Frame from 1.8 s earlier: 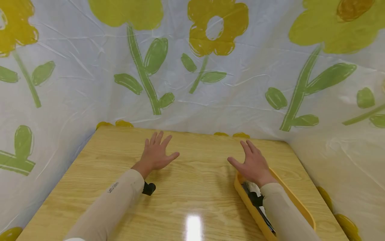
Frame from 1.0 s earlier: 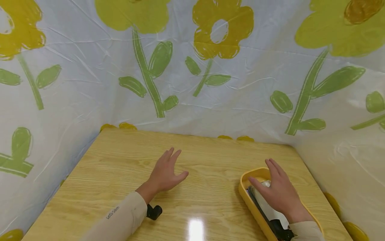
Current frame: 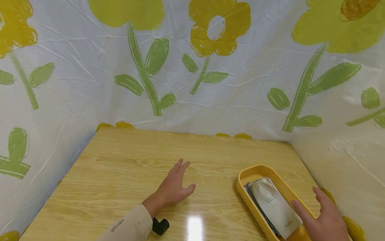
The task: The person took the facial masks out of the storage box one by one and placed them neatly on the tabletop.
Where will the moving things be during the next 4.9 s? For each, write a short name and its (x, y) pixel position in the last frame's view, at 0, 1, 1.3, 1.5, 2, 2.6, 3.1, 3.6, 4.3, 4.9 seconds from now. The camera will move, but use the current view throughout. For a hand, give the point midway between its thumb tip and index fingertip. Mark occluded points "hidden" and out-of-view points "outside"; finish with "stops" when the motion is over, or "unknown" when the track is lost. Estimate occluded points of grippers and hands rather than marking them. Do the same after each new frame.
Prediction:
yellow plastic storage box: (276, 205) (276, 205) (277, 205) (276, 204) (268, 203) (266, 202) (264, 202) (262, 201) (264, 200) (265, 200)
right hand: (311, 194) (312, 209) (309, 209) (306, 210) (298, 206) (300, 209) (298, 209) (295, 209) (294, 211) (294, 212)

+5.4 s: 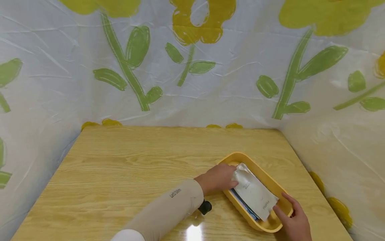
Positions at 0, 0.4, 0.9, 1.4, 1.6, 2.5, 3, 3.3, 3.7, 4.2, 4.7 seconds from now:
silver-white facial mask packet: (254, 191) (254, 191) (252, 192) (253, 195) (254, 196) (253, 197) (253, 192) (250, 187) (241, 173) (224, 153) (198, 143)
left hand: (242, 177) (240, 181) (242, 181) (243, 180) (246, 180) (251, 187) (248, 178) (246, 175) (240, 162) (222, 147) (197, 140)

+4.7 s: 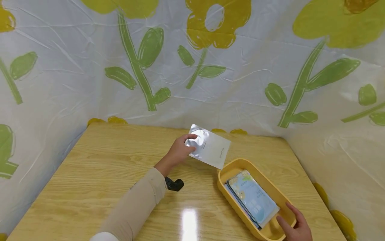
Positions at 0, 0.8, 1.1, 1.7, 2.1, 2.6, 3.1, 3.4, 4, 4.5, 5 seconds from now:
silver-white facial mask packet: (208, 146) (181, 150) (180, 151) (179, 149) (177, 145) (179, 142) (179, 140) stops
left hand: (203, 143) (179, 147) (177, 148) (177, 151) (175, 148) (175, 146) (176, 143) (176, 143) (176, 141) (181, 137) (219, 145)

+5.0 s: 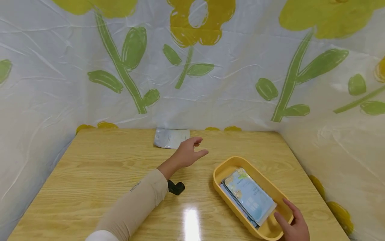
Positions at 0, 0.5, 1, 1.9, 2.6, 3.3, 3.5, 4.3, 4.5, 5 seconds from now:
light blue facial mask packet: (250, 195) (250, 195) (250, 195) (251, 196) (251, 194) (250, 194) (248, 193) (243, 182) (242, 180) (240, 172)
left hand: (212, 145) (242, 163) (249, 181) (244, 188) (245, 183) (247, 184) (246, 184) (244, 175) (242, 172) (237, 162)

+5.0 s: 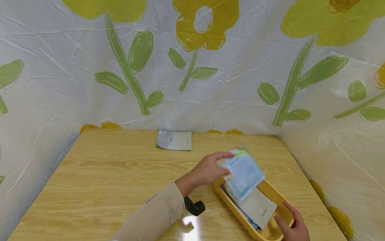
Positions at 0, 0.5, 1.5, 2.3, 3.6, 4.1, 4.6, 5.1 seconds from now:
light blue facial mask packet: (241, 173) (225, 156) (184, 147) (171, 153) (174, 161) stops
left hand: (239, 163) (220, 150) (183, 144) (170, 151) (170, 161) stops

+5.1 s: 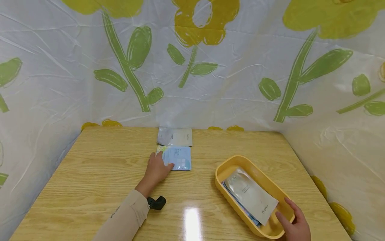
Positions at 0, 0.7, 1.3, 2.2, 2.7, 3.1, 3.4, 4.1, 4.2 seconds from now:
left hand: (173, 158) (192, 156) (234, 175) (248, 186) (244, 187) (244, 190) (246, 185) (246, 180) (246, 180)

